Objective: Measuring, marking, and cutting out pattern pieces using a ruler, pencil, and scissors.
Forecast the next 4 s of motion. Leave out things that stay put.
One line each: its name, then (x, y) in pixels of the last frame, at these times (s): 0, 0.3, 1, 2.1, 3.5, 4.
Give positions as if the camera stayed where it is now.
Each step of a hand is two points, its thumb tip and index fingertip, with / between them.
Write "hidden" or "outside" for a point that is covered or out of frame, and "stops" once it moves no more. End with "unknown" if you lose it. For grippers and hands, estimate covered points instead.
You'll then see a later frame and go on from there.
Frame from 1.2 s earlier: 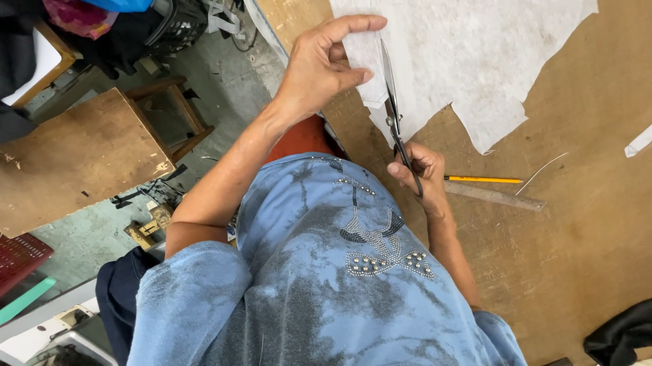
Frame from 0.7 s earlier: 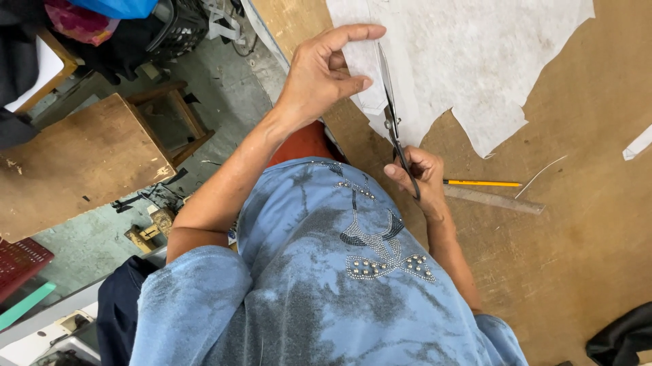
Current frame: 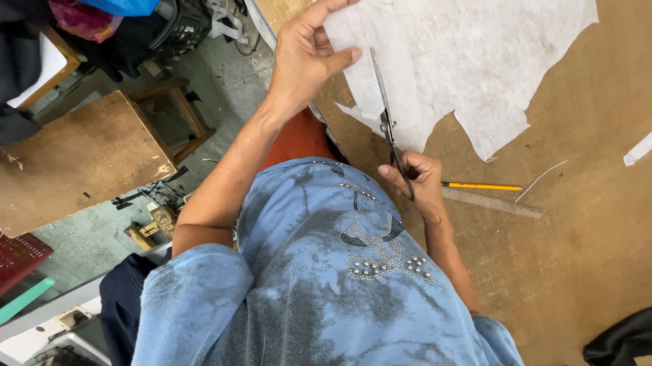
black-handled metal scissors: (388, 124) (387, 121) (382, 120) (380, 109) (378, 95) (377, 90)
narrow white fabric strip: (362, 77) (360, 79) (355, 82) (352, 80) (352, 69) (350, 66)
large white interfacing sheet: (471, 53) (470, 49) (464, 45) (464, 40) (470, 32) (470, 32)
left hand: (365, 54)/(359, 5) (363, 65)/(363, 8) (359, 69)/(357, 9) (359, 64)/outside (359, 58)/outside (354, 56)/(346, 6)
right hand: (380, 167)/(411, 182) (379, 162)/(404, 176) (376, 159)/(396, 172) (370, 150)/(396, 167) (369, 140)/(394, 155) (371, 139)/(386, 151)

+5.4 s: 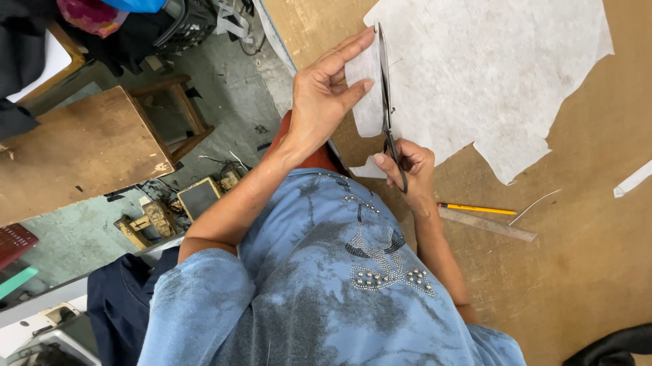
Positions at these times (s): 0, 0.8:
black-handled metal scissors: (387, 111) (524, 261)
left hand: (371, 84)/(371, 38) (376, 64)/(391, 40)
right hand: (375, 156)/(394, 172) (494, 253)/(484, 279)

